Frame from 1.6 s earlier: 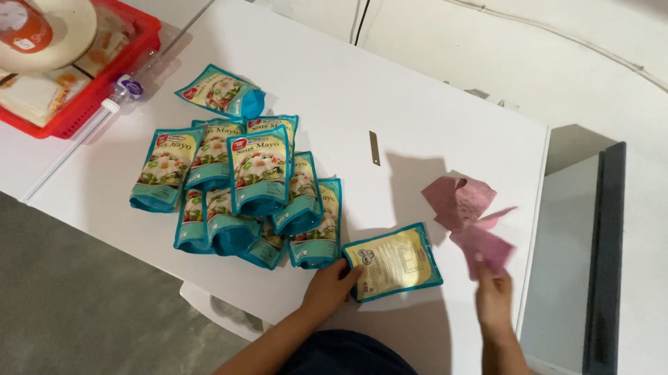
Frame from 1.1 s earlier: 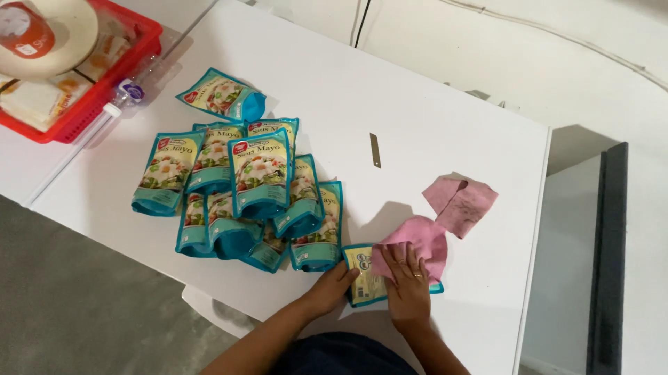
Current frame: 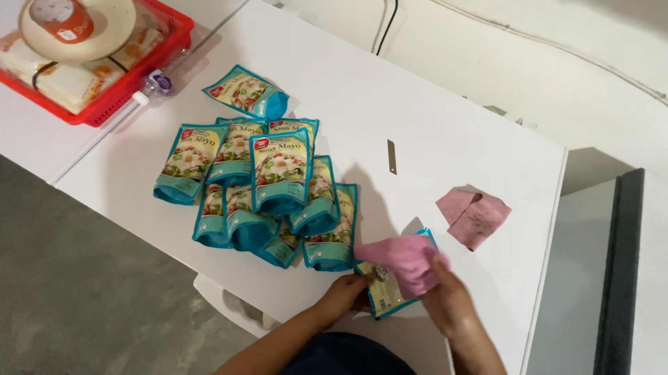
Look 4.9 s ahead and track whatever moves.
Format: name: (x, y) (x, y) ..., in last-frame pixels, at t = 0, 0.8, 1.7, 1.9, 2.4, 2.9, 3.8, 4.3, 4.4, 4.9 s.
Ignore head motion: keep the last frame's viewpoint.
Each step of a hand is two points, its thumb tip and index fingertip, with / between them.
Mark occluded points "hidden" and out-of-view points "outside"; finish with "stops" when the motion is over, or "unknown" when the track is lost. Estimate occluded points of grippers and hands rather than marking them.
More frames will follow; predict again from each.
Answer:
teal Saus Mayo pouch: (399, 275) (409, 267) (345, 214) (385, 232) (410, 246) (388, 288) (386, 291) (385, 293) (386, 296) (402, 294)
bright pink cloth: (405, 261) (375, 264) (458, 277) (476, 295) stops
left hand: (370, 278)/(376, 292) (367, 286)/(372, 288) (340, 270)/(331, 274) (353, 296)/(368, 273) (377, 248)/(371, 212) (378, 285)/(382, 277) (356, 291)/(370, 277) (380, 291)/(385, 285) (381, 292)/(386, 286) (389, 294)/(389, 290)
right hand: (434, 255)/(414, 252) (355, 290)/(345, 276) (452, 277)/(459, 282) (423, 252)/(407, 221) (412, 280)/(411, 244) (404, 289)/(397, 274) (411, 302)/(407, 284) (394, 297)/(395, 286) (395, 298)/(395, 287) (401, 304)/(400, 283)

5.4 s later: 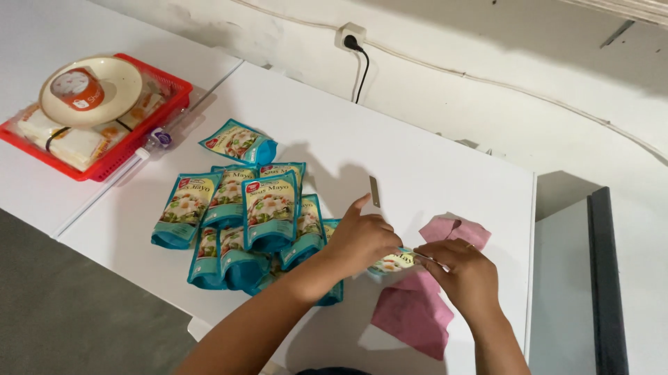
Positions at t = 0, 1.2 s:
left hand: (395, 251)/(394, 251) (364, 270)/(359, 228)
right hand: (420, 260)/(421, 251) (389, 289)/(409, 245)

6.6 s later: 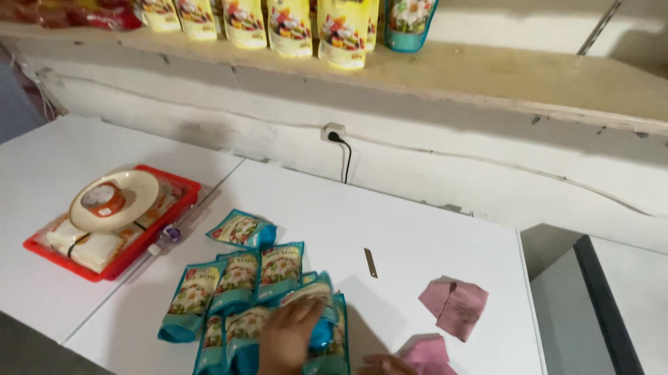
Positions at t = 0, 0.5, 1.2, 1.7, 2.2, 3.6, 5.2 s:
teal Saus Mayo pouch: (311, 309) (395, 363) outside outside (401, 348) (387, 361) outside
bright pink cloth: (426, 356) (426, 356) (426, 356) (407, 356) (475, 344) (364, 363) (352, 363)
left hand: (313, 324)/(322, 300) (363, 364)/(338, 308) outside outside (386, 372)/(394, 367) outside outside
right hand: (384, 357)/(363, 362) outside/(400, 357) (419, 369)/(409, 369) outside/(418, 344) (511, 350)/(494, 344) outside outside

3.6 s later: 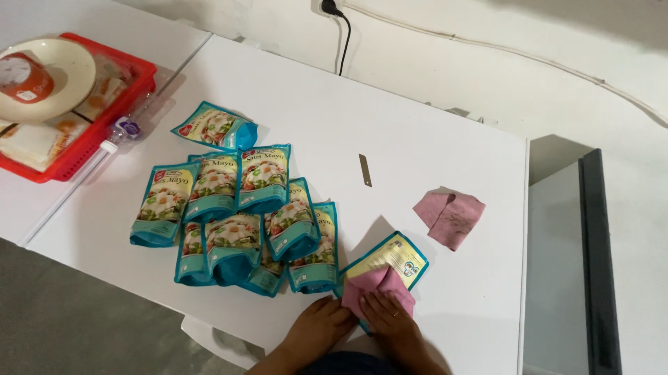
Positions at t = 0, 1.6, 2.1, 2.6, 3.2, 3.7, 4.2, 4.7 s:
teal Saus Mayo pouch: (384, 276) (393, 291) (391, 291) (390, 304) (388, 276) stops
bright pink cloth: (376, 292) (367, 296) (446, 326) (432, 299) (452, 296) (349, 299) (402, 268) (411, 251)
left hand: (348, 330)/(356, 314) (343, 326)/(352, 311) (359, 302)/(364, 287) (374, 300)/(368, 277) (369, 326)/(373, 314) (341, 337)/(355, 320) stops
right hand: (365, 327)/(362, 300) (370, 345)/(361, 329) (453, 271)/(444, 284) (407, 262)/(405, 264) (469, 268)/(470, 254) (361, 316)/(353, 301) (413, 282)/(416, 264) (427, 256)/(424, 244)

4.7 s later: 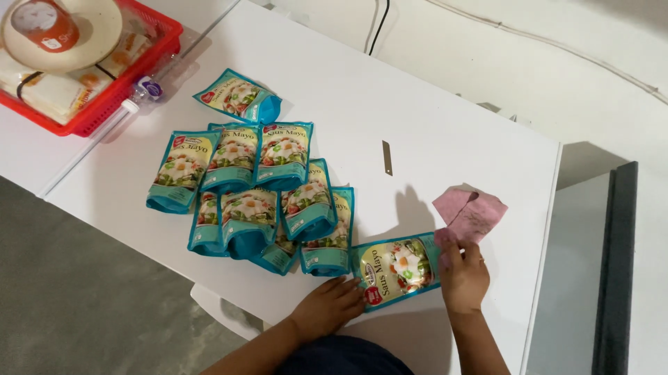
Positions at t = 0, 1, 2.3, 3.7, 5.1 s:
teal Saus Mayo pouch: (399, 270) (400, 274) (410, 290) (410, 290) (403, 279)
bright pink cloth: (447, 244) (460, 266) (393, 255) (399, 260) (335, 311)
left hand: (351, 316)/(364, 300) (343, 271)/(357, 277) (363, 182)/(374, 151) (383, 232)/(399, 252) (403, 276)/(414, 263)
right hand: (443, 250)/(443, 237) (462, 258)/(463, 247) (419, 256)/(391, 246) (421, 232)/(385, 235) (423, 279)/(424, 265)

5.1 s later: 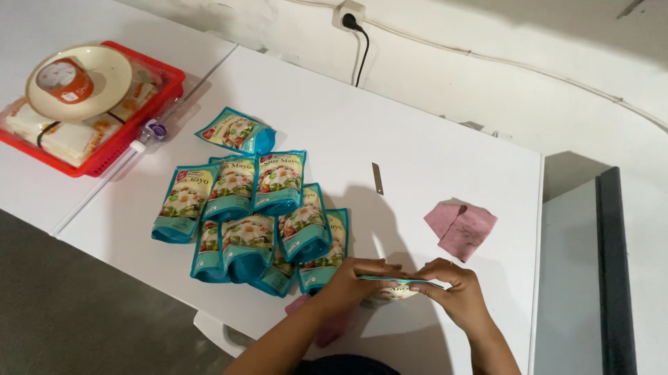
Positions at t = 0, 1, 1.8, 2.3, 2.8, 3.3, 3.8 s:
teal Saus Mayo pouch: (390, 290) (391, 285) (393, 277) (396, 229) stops
left hand: (391, 288)/(401, 274) (358, 283)/(377, 272) (363, 278)/(369, 260) (378, 227)/(372, 219) (365, 228)/(367, 219) (368, 226)/(365, 224) (366, 226)/(364, 224)
right hand: (412, 290)/(412, 277) (385, 298)/(387, 267) (389, 294)/(391, 264) (393, 246)/(399, 226) (415, 251)/(419, 232) (404, 248)/(410, 242) (410, 249)/(416, 242)

